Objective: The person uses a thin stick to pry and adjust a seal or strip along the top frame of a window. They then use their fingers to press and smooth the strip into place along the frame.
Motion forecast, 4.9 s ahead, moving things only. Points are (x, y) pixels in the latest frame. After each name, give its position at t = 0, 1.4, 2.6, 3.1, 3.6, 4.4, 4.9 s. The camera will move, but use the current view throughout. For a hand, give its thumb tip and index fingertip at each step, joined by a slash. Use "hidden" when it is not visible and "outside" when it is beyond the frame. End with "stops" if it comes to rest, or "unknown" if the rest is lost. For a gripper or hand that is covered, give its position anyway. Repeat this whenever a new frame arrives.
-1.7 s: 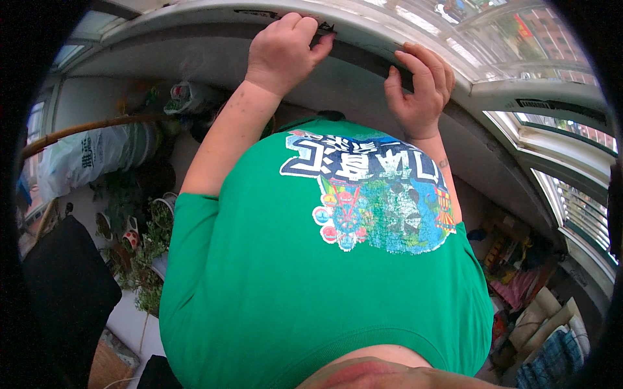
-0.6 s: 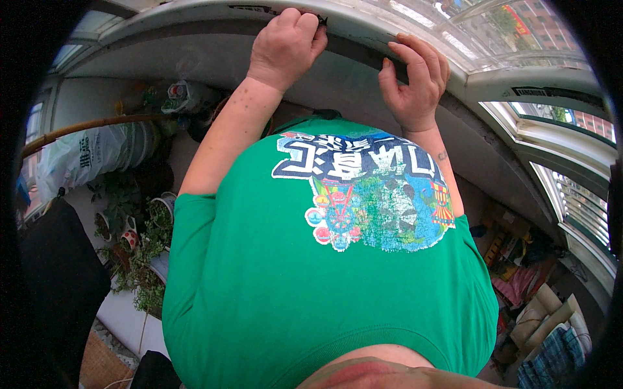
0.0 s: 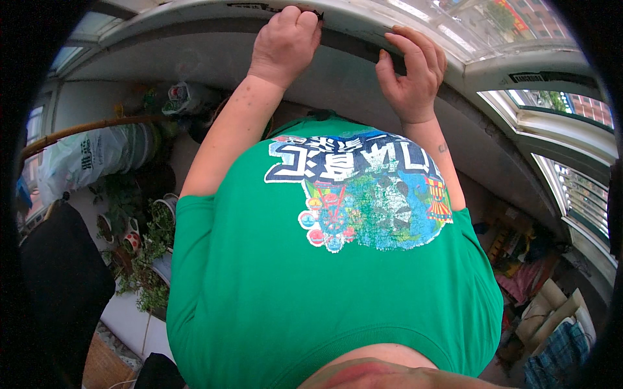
small thin scraping stick: (319, 18) hidden (303, 20) (300, 22) (303, 20) (296, 22) (295, 22)
left hand: (314, 25)/(307, 26) (317, 30)/(311, 28) (302, 25)/(301, 22) (302, 31)/(299, 27) (304, 30)/(302, 25) (297, 28)/(295, 23) (297, 30)/(293, 23)
right hand: (384, 52)/(387, 36) (380, 53)/(383, 38) (374, 55)/(375, 40) (373, 57)/(374, 42) (376, 55)/(376, 40) (369, 56)/(367, 41) (369, 56)/(366, 42)

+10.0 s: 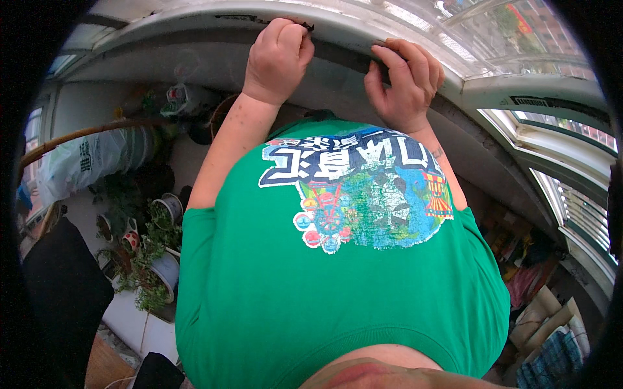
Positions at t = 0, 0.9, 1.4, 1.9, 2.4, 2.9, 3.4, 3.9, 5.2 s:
small thin scraping stick: (308, 28) (299, 28) (292, 31) (299, 27) (304, 23) (301, 26) (299, 28) (291, 30) (248, 16)
left hand: (307, 38)/(305, 30) (300, 32)/(297, 27) (295, 35)/(287, 30) (299, 31)/(297, 24) (303, 29)/(298, 23) (299, 33)/(297, 27) (299, 35)/(297, 27) (293, 33)/(281, 30) (248, 20)/(242, 21)

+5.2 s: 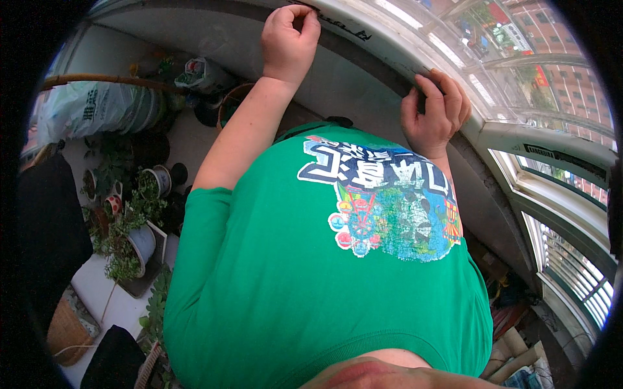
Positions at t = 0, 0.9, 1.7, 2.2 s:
left hand: (312, 13)/(306, 12) (315, 13)/(309, 13) (301, 15)/outside (312, 21)/(291, 1)

